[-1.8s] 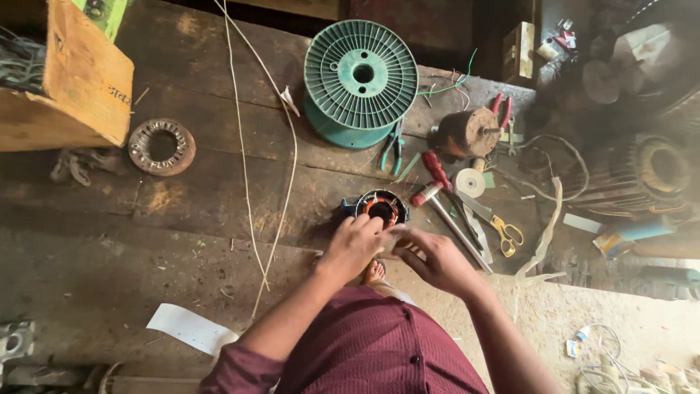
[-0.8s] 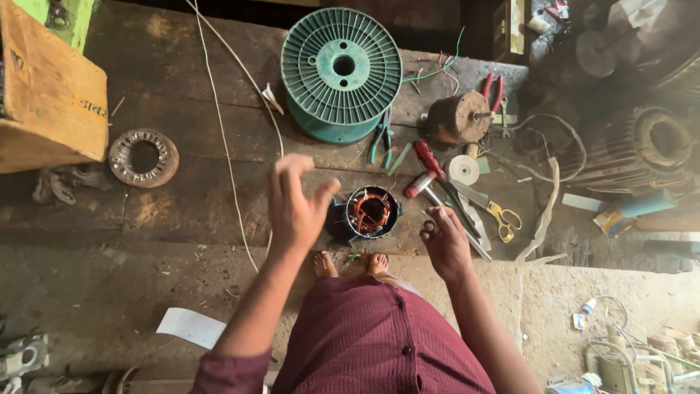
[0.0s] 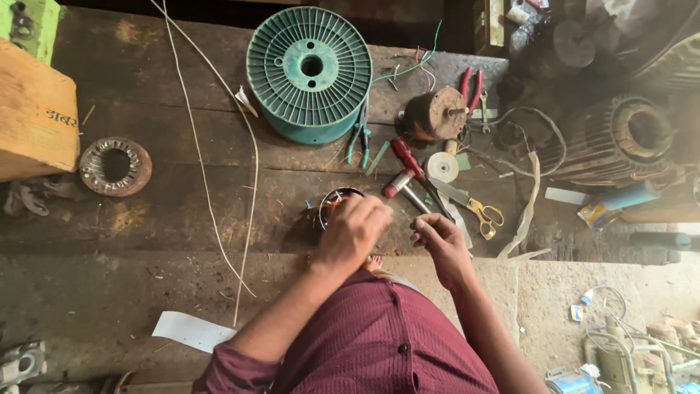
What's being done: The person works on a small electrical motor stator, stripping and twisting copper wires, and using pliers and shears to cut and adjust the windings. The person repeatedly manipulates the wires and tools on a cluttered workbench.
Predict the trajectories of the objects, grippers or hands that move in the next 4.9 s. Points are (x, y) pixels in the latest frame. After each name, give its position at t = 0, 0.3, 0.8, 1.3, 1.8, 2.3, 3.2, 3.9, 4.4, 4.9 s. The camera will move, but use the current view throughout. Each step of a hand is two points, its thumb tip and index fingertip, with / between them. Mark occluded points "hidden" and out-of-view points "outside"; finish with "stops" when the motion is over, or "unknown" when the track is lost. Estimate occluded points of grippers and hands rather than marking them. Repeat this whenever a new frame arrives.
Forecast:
left hand: (388, 220)/(389, 211) (411, 212)/(407, 209) (404, 206)/(400, 200) (413, 205)/(410, 200) (414, 210)/(409, 200) (411, 216)/(410, 207) (413, 212)/(410, 205) (416, 212)/(408, 209) (412, 213)/(409, 208) (404, 214)/(404, 206)
right hand: (420, 224)/(415, 223) (421, 219)/(414, 220) (413, 227)/(415, 217) (416, 215)/(415, 217) (426, 204)/(424, 214) (426, 239)/(426, 223) (416, 225)/(418, 216) (419, 217)/(423, 210) (420, 212)/(412, 215) (417, 211)/(418, 208)

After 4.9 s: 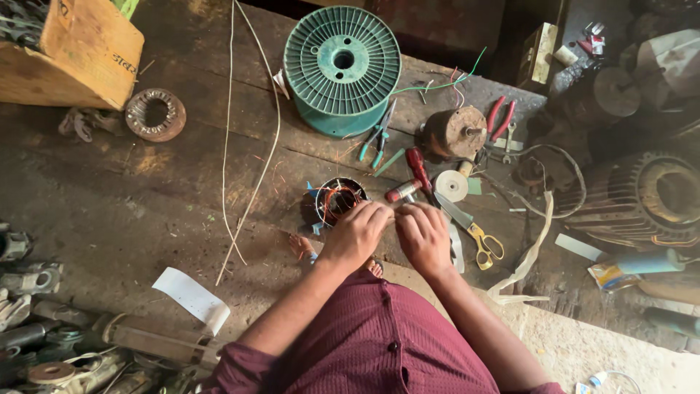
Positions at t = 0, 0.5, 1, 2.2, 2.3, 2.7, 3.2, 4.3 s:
left hand: (386, 220)/(387, 212) (390, 231)/(387, 225) (391, 232)/(391, 225) (288, 237)/(286, 230) (286, 244)/(282, 239) (359, 262)/(365, 242) (374, 189)/(372, 188) (295, 234)/(293, 220)
right hand: (399, 222)/(400, 217) (406, 240)/(406, 231) (395, 242)/(395, 245) (442, 191)/(433, 193) (449, 197)/(442, 196) (448, 199)/(437, 191) (389, 222)/(387, 212) (542, 180)/(534, 188)

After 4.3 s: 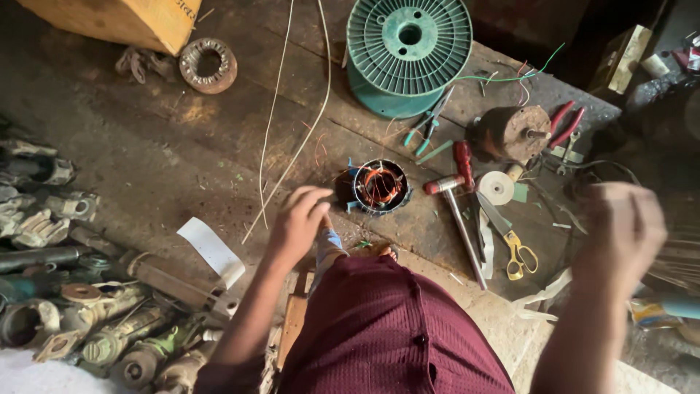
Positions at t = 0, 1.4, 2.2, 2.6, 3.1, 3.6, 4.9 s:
left hand: (327, 200)/(326, 186) (313, 162)/(321, 155) (355, 191)/(357, 186) (326, 158)/(325, 158) (322, 162)/(310, 140) (387, 169)/(398, 162) (305, 170)/(305, 167)
right hand: (607, 197)/(594, 204) (363, 196)/(367, 189) (369, 207)/(372, 194) (379, 215)/(381, 210) (406, 253)/(405, 250) (414, 255)/(412, 251) (454, 233)/(458, 223)

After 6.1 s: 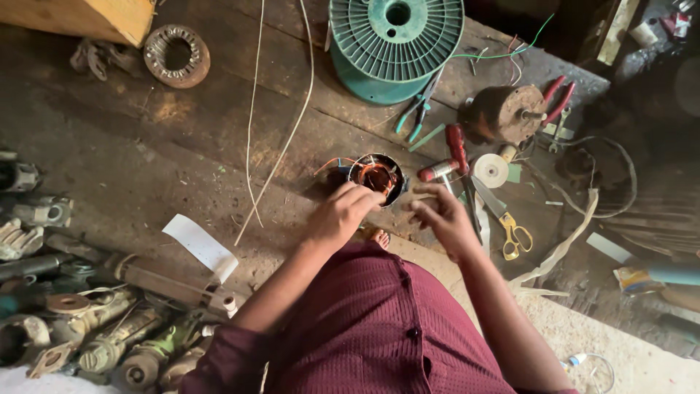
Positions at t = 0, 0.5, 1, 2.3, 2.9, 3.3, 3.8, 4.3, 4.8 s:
long white insulation sleeve: (253, 98) (253, 98) (253, 98) (481, 275) (436, 264) (419, 179) (396, 191) (442, 199) outside
left hand: (370, 209)/(380, 197) (393, 200)/(389, 192) (234, 221)/(225, 221) (303, 275)/(301, 263) (413, 246)/(402, 240) (361, 219)/(354, 218) (378, 209)/(387, 194) (436, 134)/(418, 136) (480, 79)/(479, 95)
right hand: (415, 205)/(412, 195) (398, 204)/(399, 198) (460, 234)/(457, 225) outside/(697, 242) (437, 255)/(434, 246) (428, 191)/(428, 182) (407, 203)/(409, 197) (487, 222)/(491, 215) (498, 237)/(505, 233)

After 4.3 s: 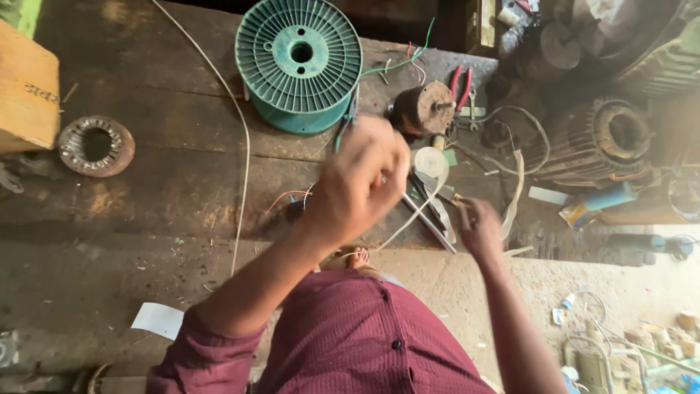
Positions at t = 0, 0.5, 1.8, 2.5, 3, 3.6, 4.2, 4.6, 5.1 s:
yellow-handled shears: (448, 194) (462, 201) (440, 239) (415, 226) stops
long white insulation sleeve: (421, 210) (653, 11) (548, 93) (541, 97) stops
short white sleeve piece: hidden hidden hidden (439, 211) (364, 181) (395, 179) (419, 189) (416, 192) (410, 198)
left hand: (405, 161)/(391, 168) (418, 95)/(420, 108) (398, 217)/(393, 222) (444, 223)/(436, 214) (350, 178)/(356, 169) (353, 177)/(351, 174) (393, 201)/(390, 193) stops
right hand: (458, 211)/(458, 204) (470, 220)/(474, 214) (448, 262)/(465, 258) (427, 223)/(425, 213) (368, 194)/(366, 181) (397, 182)/(399, 176) (417, 194)/(423, 176) (412, 199)/(418, 182) (416, 199)/(420, 187)

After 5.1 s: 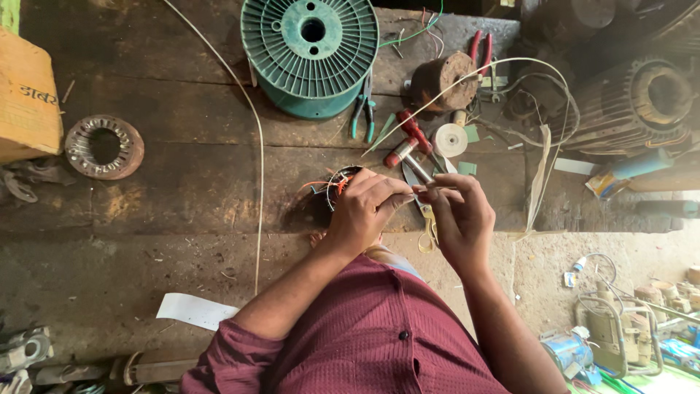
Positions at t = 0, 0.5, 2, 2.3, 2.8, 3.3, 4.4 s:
short white sleeve piece: (427, 190) (422, 193) (414, 193) (420, 186) (406, 176) (385, 181) (404, 152)
left hand: (411, 198)/(408, 189) (410, 198)/(407, 191) (409, 198)/(406, 189) (398, 201)/(397, 174) (391, 177)/(398, 174) (357, 174)/(352, 158) (394, 239)/(389, 227)
right hand: (433, 191)/(437, 179) (428, 194)/(433, 182) (423, 195)/(428, 183) (421, 193)/(433, 179) (394, 192)/(401, 175) (388, 192)/(390, 179) (420, 155)/(414, 147)

